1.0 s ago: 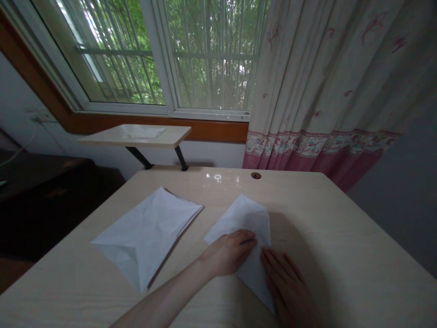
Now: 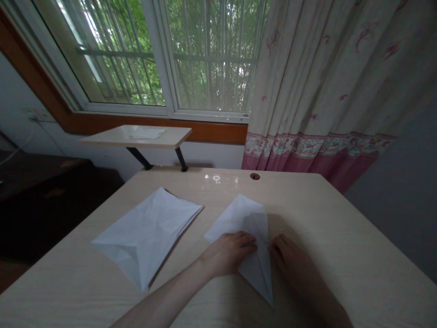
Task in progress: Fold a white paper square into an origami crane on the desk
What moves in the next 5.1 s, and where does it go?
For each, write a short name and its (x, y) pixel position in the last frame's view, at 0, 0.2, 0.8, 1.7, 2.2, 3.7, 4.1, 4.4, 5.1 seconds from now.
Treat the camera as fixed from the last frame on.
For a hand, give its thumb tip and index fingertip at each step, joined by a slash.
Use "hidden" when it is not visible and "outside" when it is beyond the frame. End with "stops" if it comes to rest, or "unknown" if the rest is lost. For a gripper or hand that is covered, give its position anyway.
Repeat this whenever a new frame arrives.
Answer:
right hand: (273, 247)/(270, 251) (272, 246)/(271, 250) (282, 252)/(271, 253) (283, 270)/(273, 271) (287, 291)/(276, 294) (276, 258)/(275, 268) (273, 245)/(271, 250) (273, 247)/(269, 251) (275, 266)/(271, 272)

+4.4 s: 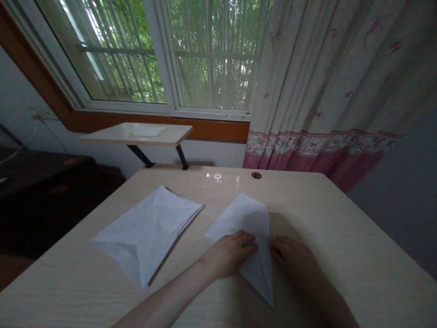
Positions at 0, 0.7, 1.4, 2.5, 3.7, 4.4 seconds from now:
right hand: (274, 247)/(271, 252) (276, 266)/(272, 273) (282, 300)/(276, 306) (277, 263)/(268, 259) (278, 264)/(267, 255) (278, 269)/(264, 256)

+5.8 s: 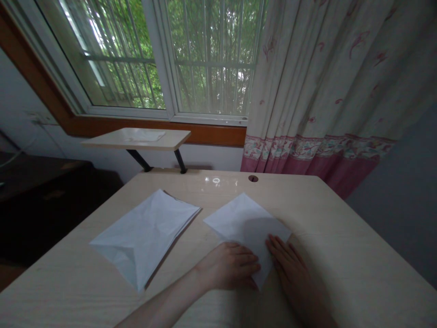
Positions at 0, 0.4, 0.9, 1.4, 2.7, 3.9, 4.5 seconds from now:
left hand: (258, 289)/(260, 272) (249, 266)/(257, 267) (244, 241)/(243, 252) (238, 226)/(235, 240) (250, 249)/(252, 244) (252, 258)/(253, 252) (247, 247)/(249, 244)
right hand: (278, 262)/(266, 244) (275, 262)/(265, 245) (273, 273)/(263, 259) (274, 266)/(268, 268) (272, 257)/(268, 265) (272, 279)/(259, 259) (266, 276)/(256, 257)

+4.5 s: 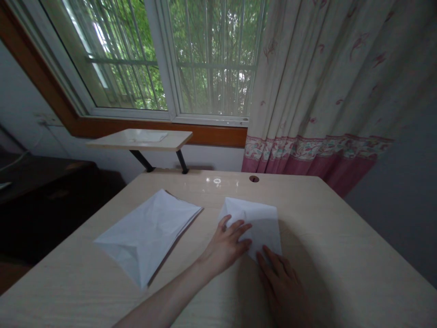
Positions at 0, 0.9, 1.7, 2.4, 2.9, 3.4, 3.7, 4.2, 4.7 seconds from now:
left hand: (248, 246)/(250, 244) (245, 249)/(251, 239) (243, 246)/(248, 225) (242, 246)/(247, 222) (242, 245)/(249, 219) (242, 245)/(253, 236) (243, 246)/(251, 234) stops
right hand: (267, 275)/(257, 256) (271, 260)/(261, 258) (251, 246)/(256, 250) (253, 247)/(256, 254) (258, 254)/(259, 261) (265, 264)/(267, 270) (270, 268)/(272, 275) (276, 279)/(281, 286) (282, 284)/(284, 293)

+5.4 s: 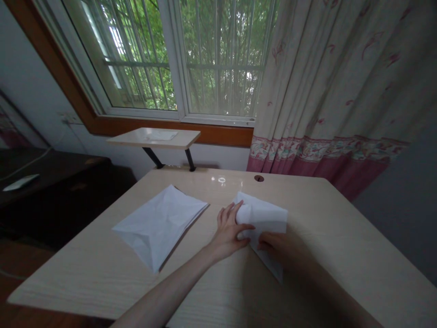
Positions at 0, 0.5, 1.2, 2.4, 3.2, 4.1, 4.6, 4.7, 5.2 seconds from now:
white paper square being folded: (263, 228) (263, 227) (263, 228) (263, 228) (260, 229) (260, 228) (263, 231) (265, 234) (267, 239)
left hand: (246, 241)/(254, 229) (246, 240)/(253, 227) (246, 240)/(252, 226) (249, 240)/(254, 227) (256, 256)/(264, 244) (253, 251)/(257, 240) (248, 239)/(251, 234) (247, 238)/(249, 233) (245, 234)/(247, 233)
right hand: (263, 244)/(263, 250) (257, 243)/(256, 247) (266, 254)/(265, 260) (280, 263)/(276, 272) (283, 257)/(275, 254) (276, 260)/(270, 242) (272, 267)/(263, 253) (271, 270)/(261, 256) (265, 277)/(254, 260)

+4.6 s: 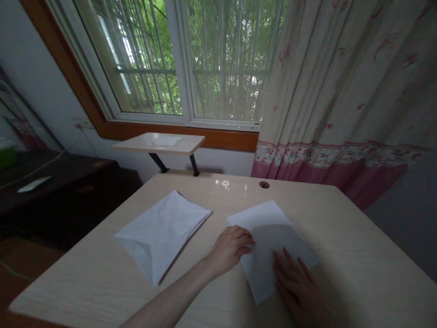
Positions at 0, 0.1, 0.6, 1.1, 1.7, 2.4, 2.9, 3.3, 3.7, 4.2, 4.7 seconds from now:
white paper square being folded: (269, 243) (271, 246) (273, 253) (275, 251) (275, 248) (274, 244) (274, 242) (278, 243) stops
left hand: (252, 251)/(256, 246) (252, 250)/(254, 245) (250, 246)/(252, 245) (248, 249)/(256, 250) (258, 270)/(260, 248) (255, 271)/(268, 268) (254, 270)/(267, 268) (258, 259)/(256, 262) (253, 254)/(253, 256) (255, 259)/(256, 263) (253, 258)/(256, 262)
right hand: (279, 284)/(268, 267) (277, 287)/(266, 270) (272, 295)/(259, 275) (271, 287)/(261, 265) (288, 298)/(278, 272) (294, 308)/(282, 275) (301, 283)/(285, 272) (298, 254)/(305, 270) (304, 253)/(306, 266) (306, 260)/(311, 245) (289, 286)/(272, 257)

